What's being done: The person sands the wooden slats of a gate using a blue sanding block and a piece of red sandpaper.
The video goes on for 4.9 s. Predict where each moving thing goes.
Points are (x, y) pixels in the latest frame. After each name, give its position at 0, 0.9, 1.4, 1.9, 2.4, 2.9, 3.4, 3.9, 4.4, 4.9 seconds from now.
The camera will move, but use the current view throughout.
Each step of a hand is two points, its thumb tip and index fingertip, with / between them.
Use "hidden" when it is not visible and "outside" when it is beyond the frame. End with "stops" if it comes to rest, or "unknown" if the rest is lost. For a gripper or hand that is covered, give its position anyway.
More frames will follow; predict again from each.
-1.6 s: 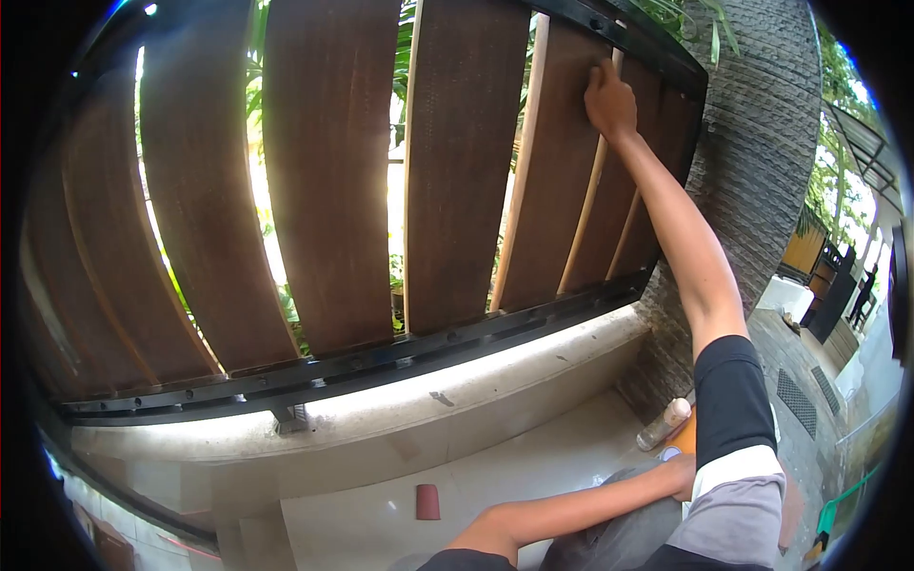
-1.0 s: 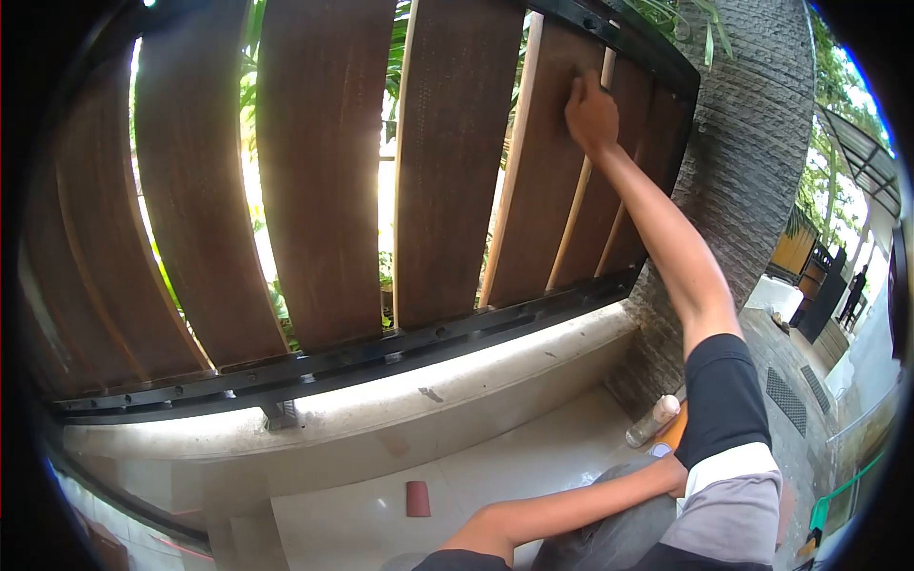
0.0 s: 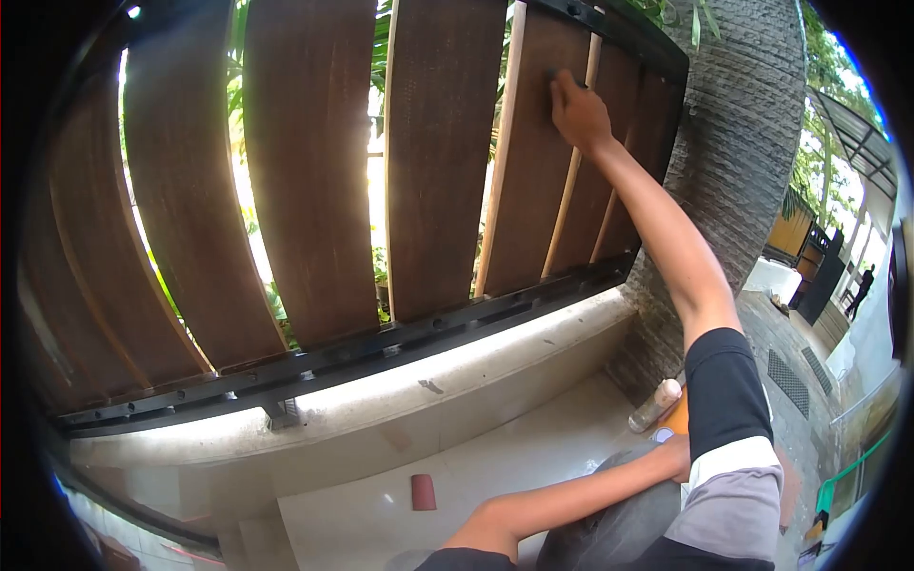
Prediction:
blue sanding pad: (560, 86) (546, 104) (550, 85) (553, 44) (539, 113) (559, 40) (561, 176) (563, 191) (549, 192) (545, 196)
left hand: (696, 476)/(705, 466) (700, 473)/(712, 459) (709, 458)/(719, 441) (706, 456)/(717, 436) (686, 460)/(699, 437) (692, 465)/(706, 442) (707, 387)/(702, 361) (773, 400)/(771, 381) (703, 275)/(718, 254) (677, 289)/(675, 274)
right hand: (544, 98)/(545, 91) (535, 104)/(536, 94) (536, 94)/(539, 87) (546, 44)/(550, 36) (523, 150)/(528, 120) (526, 75)/(544, 47) (553, 204)/(549, 189) (559, 218)/(555, 204) (546, 231)/(544, 218) (543, 226)/(545, 210)

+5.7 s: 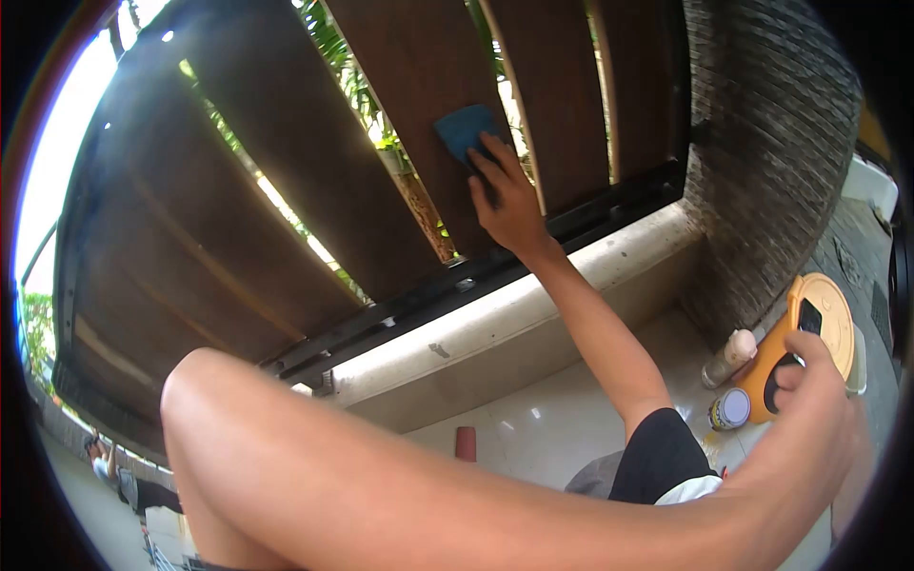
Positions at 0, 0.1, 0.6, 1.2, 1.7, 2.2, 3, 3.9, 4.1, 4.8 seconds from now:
blue sanding pad: (470, 136) (470, 134) (470, 138) (483, 152) (461, 200) (464, 193) (458, 197) (480, 191) (485, 120) (465, 171)
left hand: (748, 513)/(760, 460) (746, 489)/(757, 434) (490, 438)/(481, 388) (450, 467)/(451, 447) (457, 456)/(459, 438) (468, 463)/(471, 440) (461, 475)/(464, 451) (483, 493)/(486, 468) (494, 488)/(497, 464) (486, 486)/(490, 461)
right hand: (474, 178)/(471, 151) (474, 182)/(472, 154) (481, 175)/(473, 152) (492, 192)/(478, 169) (480, 222)/(465, 211) (453, 227)/(454, 190) (450, 231)/(452, 192) (469, 229)/(473, 188) (463, 167)/(478, 125) (455, 217)/(465, 170)

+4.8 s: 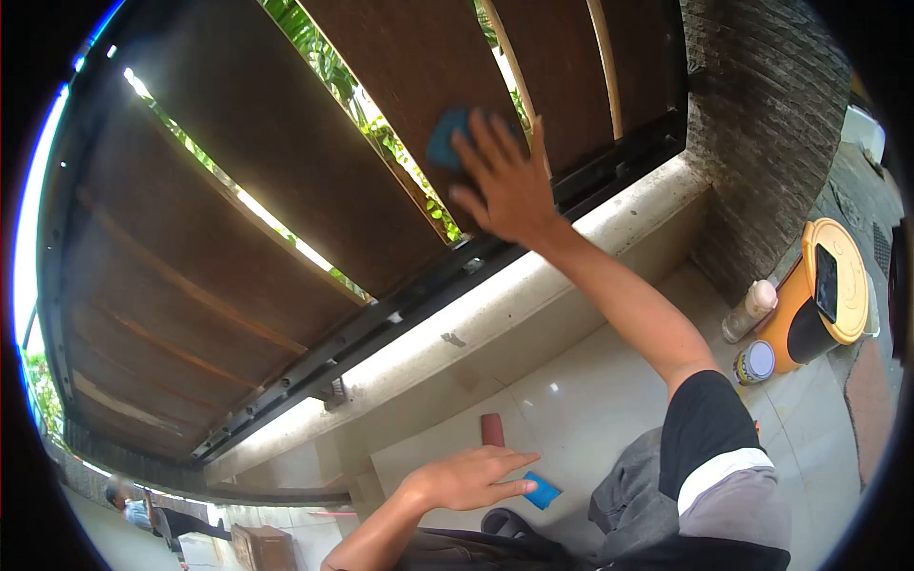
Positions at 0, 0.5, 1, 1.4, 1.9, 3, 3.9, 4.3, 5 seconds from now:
blue sanding pad: (460, 138) (475, 85) (463, 123) (443, 141) (434, 135) (440, 166) (487, 126) (470, 123) (482, 122)
right hand: (455, 191)/(460, 136) (460, 137)/(474, 87) (446, 176)/(460, 124) (423, 199)/(430, 140) (427, 196)/(427, 143) (444, 207)/(445, 155) (480, 178)/(488, 128) (463, 173)/(477, 121) (483, 175)/(491, 123)

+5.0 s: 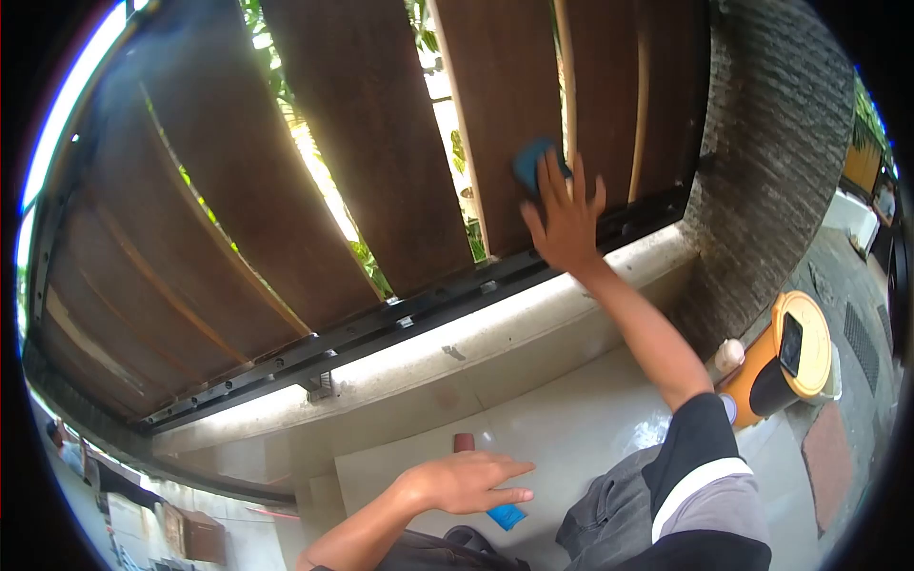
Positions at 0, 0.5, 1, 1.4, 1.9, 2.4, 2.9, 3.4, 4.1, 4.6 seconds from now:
blue sanding pad: (538, 164) (515, 26) outside outside outside outside outside outside outside outside
left hand: (530, 496)/(525, 466) (529, 495)/(526, 463) (610, 405)/(597, 392) (602, 419)/(592, 414) (585, 453)/(574, 444) (575, 420)/(578, 419) (557, 411)/(561, 405) (550, 401)/(551, 405) stops
right hand: (528, 208)/(545, 167) (500, 69)/(523, 27) (482, 11)/outside (485, 1)/outside outside outside outside outside outside outside

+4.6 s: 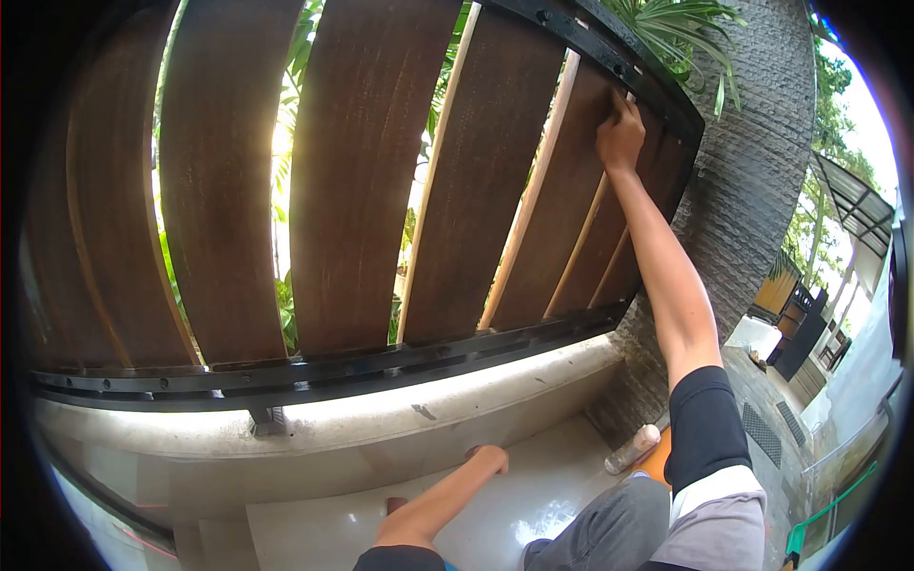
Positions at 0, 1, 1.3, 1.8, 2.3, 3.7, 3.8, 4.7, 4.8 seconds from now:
blue sanding pad: (620, 103) (593, 97) (606, 99) (588, 89) (611, 96) (596, 84) (591, 89) (598, 87) (601, 83)
right hand: (614, 115)/(614, 83) (598, 114)/(584, 85) (599, 120)/(585, 91) (582, 110)/(565, 81) (601, 113)/(591, 81) (593, 98)/(578, 68) (587, 106)/(574, 77) (590, 102)/(580, 73) (595, 99)/(584, 69)

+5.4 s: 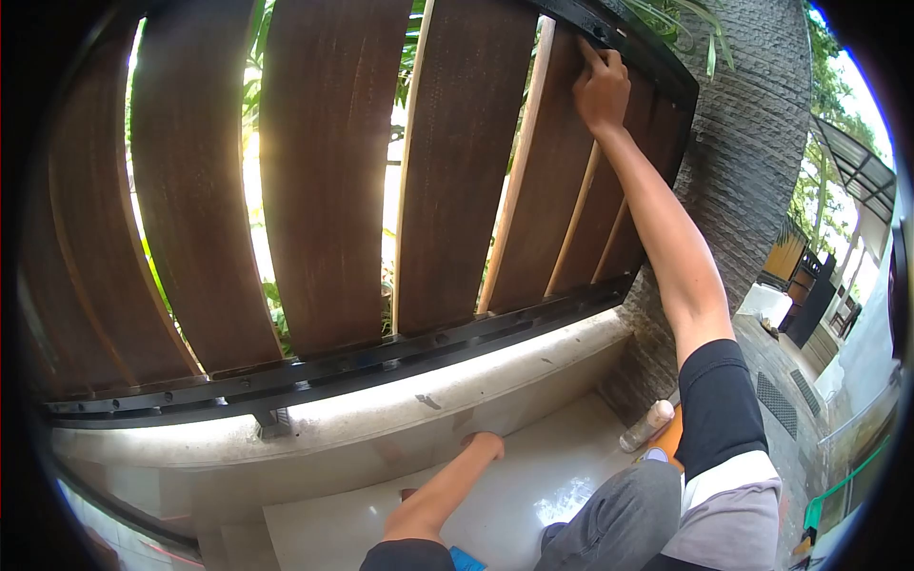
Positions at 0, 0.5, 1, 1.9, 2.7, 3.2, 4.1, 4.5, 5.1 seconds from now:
blue sanding pad: (597, 56) (582, 49) (574, 50) (586, 49) (591, 54) (573, 171) (537, 274) (554, 232) (550, 233)
right hand: (587, 68)/(579, 38) (582, 64)/(568, 35) (564, 65)/(548, 40) (585, 61)/(572, 32) (591, 69)/(582, 42) (567, 187)/(563, 153) (531, 289)/(532, 265) (542, 254)/(545, 227) (546, 250)/(549, 236)

